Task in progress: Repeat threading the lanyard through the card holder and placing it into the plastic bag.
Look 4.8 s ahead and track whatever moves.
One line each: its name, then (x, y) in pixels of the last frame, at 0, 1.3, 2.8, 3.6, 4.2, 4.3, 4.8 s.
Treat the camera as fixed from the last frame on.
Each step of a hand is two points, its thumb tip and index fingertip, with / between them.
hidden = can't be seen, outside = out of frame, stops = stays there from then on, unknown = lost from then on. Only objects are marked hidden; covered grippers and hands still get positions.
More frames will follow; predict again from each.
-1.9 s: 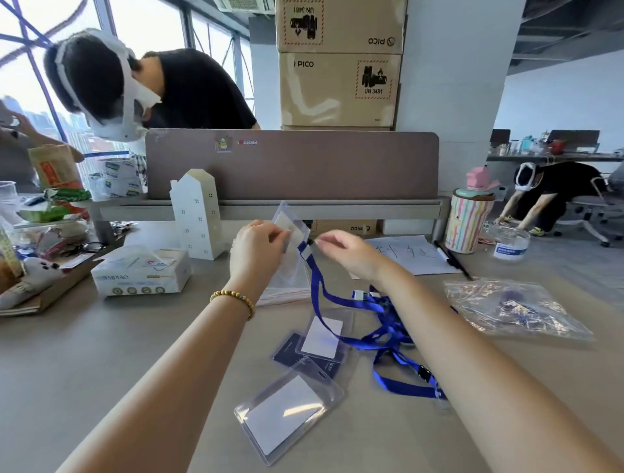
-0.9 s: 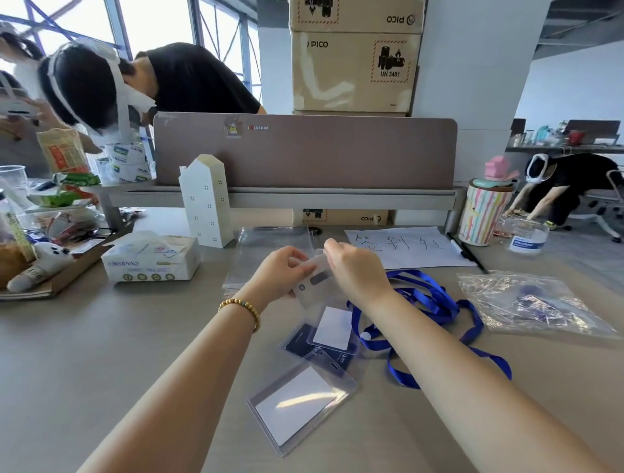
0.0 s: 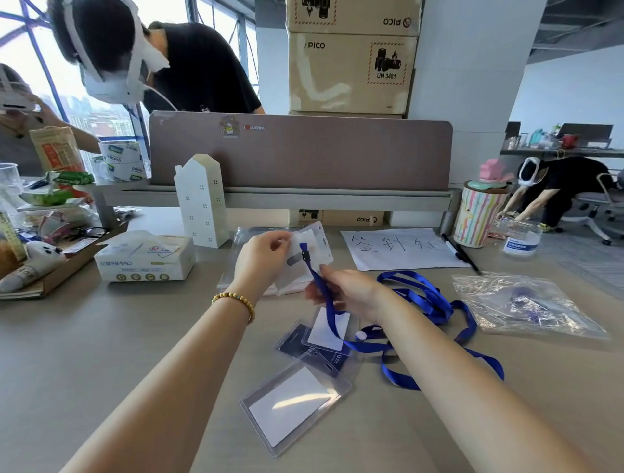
clear card holder with printed card: (307, 252) (307, 192) (293, 238) (305, 317) (301, 263) (304, 262) (314, 261)
blue lanyard: (333, 317) (344, 273) (328, 274) (317, 298) (304, 251) (308, 255) (315, 257)
left hand: (284, 237)/(289, 231) (284, 182)/(288, 176) (272, 228)/(276, 228) (312, 288)/(315, 294) (289, 244)/(296, 234) stops
right hand: (318, 266)/(309, 292) (327, 261)/(323, 274) (321, 281)/(326, 303) (333, 262)/(319, 273) (312, 260)/(312, 258) (313, 255)/(313, 259) (314, 254)/(360, 246)

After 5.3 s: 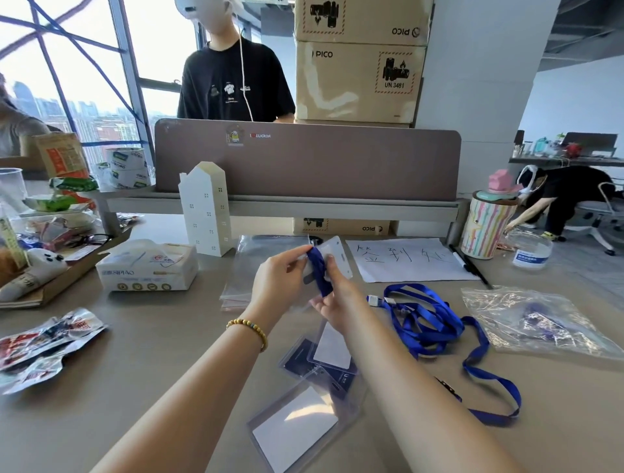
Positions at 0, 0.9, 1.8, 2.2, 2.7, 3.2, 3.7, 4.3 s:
clear card holder with printed card: (325, 265) (332, 291) (321, 310) (318, 305) (305, 304) (290, 294) (291, 285) (287, 283)
blue lanyard: (319, 270) (330, 282) (315, 299) (316, 293) (305, 295) (286, 289) (289, 281) (305, 278)
clear zip plastic bag: (255, 265) (277, 258) (282, 266) (285, 274) (285, 274) (288, 284) (296, 282) (298, 229)
left hand: (302, 256)/(309, 242) (279, 286)/(274, 289) (289, 272)/(287, 286) (295, 275)/(297, 289) (303, 272)/(306, 274) (284, 330)/(301, 289) (260, 277)/(277, 258) (257, 167)/(256, 169)
right hand: (325, 256)/(314, 272) (341, 274)/(339, 284) (325, 281)/(325, 291) (332, 285)/(329, 290) (310, 298)/(310, 296) (361, 316)/(340, 284) (346, 269)/(344, 277) (338, 163)/(331, 175)

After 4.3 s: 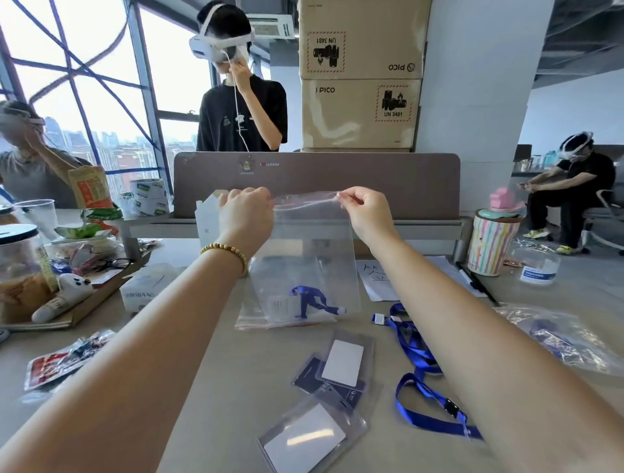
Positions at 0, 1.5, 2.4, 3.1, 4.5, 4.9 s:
clear card holder with printed card: (295, 303) (306, 323) (303, 324) (307, 315) (320, 368) (339, 364)
blue lanyard: (312, 298) (314, 321) (314, 321) (314, 313) (327, 364) (333, 361)
clear zip plastic bag: (302, 256) (309, 292) (311, 286) (319, 271) (338, 326) (343, 332)
left hand: (266, 197)/(266, 198) (334, 235)/(327, 246) (302, 242)/(298, 253) (280, 238)/(273, 253) (294, 285)/(288, 293) (307, 340)/(314, 362)
right hand: (340, 192)/(334, 201) (340, 228)/(338, 234) (359, 226)/(356, 232) (373, 214)/(368, 220) (428, 266)/(415, 275) (418, 290)/(405, 302)

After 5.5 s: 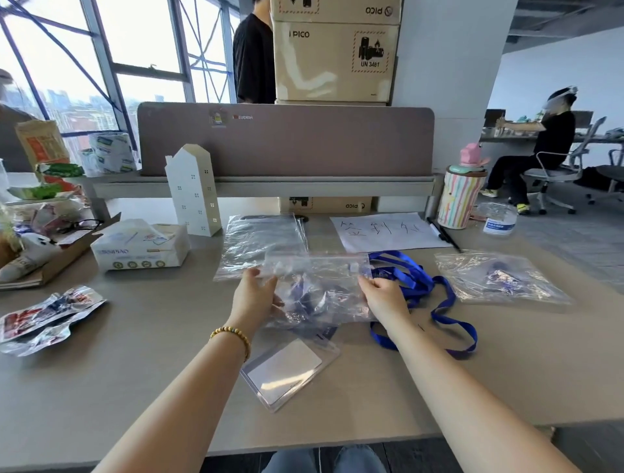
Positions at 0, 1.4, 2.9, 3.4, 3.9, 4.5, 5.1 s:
clear card holder with printed card: (310, 296) (310, 295) (486, 263) (488, 277) (492, 279) hidden hidden
blue lanyard: (307, 295) (309, 293) (479, 263) (483, 276) (488, 280) (486, 277) (483, 274)
clear zip plastic bag: (317, 290) (313, 291) (497, 268) (499, 277) (495, 278) (511, 278) (511, 278)
left hand: (276, 275)/(260, 270) (275, 290)/(263, 298) (439, 246)/(444, 254) (455, 249)/(449, 237) (476, 264)/(473, 269) (394, 246)/(395, 246) (301, 285)/(296, 274)
right hand: (360, 276)/(369, 298) (350, 260)/(348, 264) (548, 249)/(542, 248) (557, 260)/(555, 253) (537, 265)/(525, 261) (459, 246)/(453, 253) (348, 276)/(347, 280)

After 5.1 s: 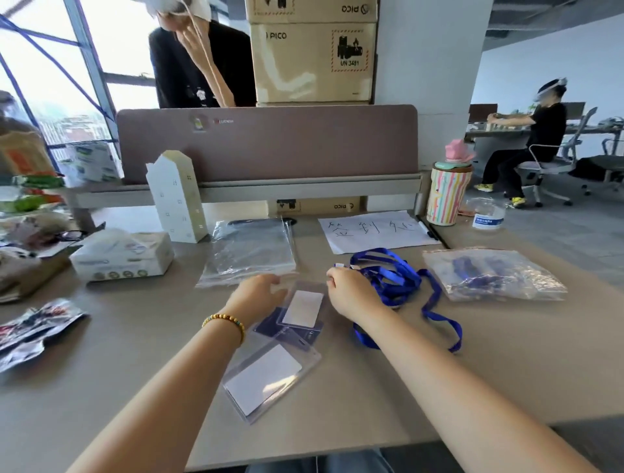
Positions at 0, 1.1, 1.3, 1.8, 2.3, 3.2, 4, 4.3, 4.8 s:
clear card holder with white card: (303, 308) (289, 282) (286, 277) (282, 269) (276, 264) (265, 245) (291, 291) (283, 282) (274, 261)
blue lanyard: (388, 276) (388, 276) (394, 272) (367, 280) (363, 272) (331, 239) (337, 298) (325, 304) (315, 295)
left hand: (283, 290)/(279, 278) (281, 270)/(279, 272) (273, 264)/(266, 247) (262, 262)/(278, 257) (254, 260)/(270, 255) (243, 241)/(248, 223) (292, 278)/(291, 273) (282, 270)/(272, 255) (259, 247)/(263, 245)
right hand: (331, 279)/(331, 282) (329, 253)/(325, 256) (349, 260)/(348, 253) (353, 243)/(348, 251) (344, 228)/(344, 238) (330, 136)/(320, 144) (316, 253)/(310, 251) (307, 252)/(303, 254) (296, 257)/(293, 248)

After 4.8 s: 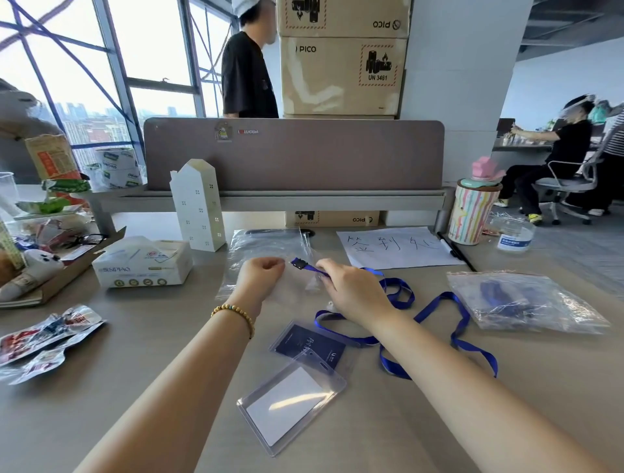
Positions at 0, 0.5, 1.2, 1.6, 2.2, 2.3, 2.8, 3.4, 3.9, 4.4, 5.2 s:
clear card holder with white card: (297, 278) (296, 252) (293, 278) (288, 328) (283, 264) (283, 260) (293, 325) (291, 292) (283, 262) (293, 288) (285, 272)
blue lanyard: (341, 317) (342, 303) (345, 303) (331, 280) (324, 283) (324, 280) (314, 323) (304, 275) (281, 248) (306, 283) (293, 259)
left hand: (282, 262)/(286, 260) (278, 239)/(281, 238) (305, 251)/(307, 256) (310, 304)/(306, 309) (266, 246)/(269, 248) (265, 245)/(267, 245) (311, 297)/(314, 306) (289, 265)/(292, 267) (269, 247)/(277, 249) (295, 265)/(302, 268) (271, 248)/(278, 248)
right hand: (322, 275)/(318, 266) (328, 285)/(328, 293) (327, 281)/(328, 285) (313, 257)/(326, 266) (316, 286)/(316, 307) (321, 286)/(322, 308) (335, 317)/(327, 328) (321, 264)/(319, 266) (327, 264)/(326, 279) (348, 243)/(332, 270) (316, 241)/(313, 260)

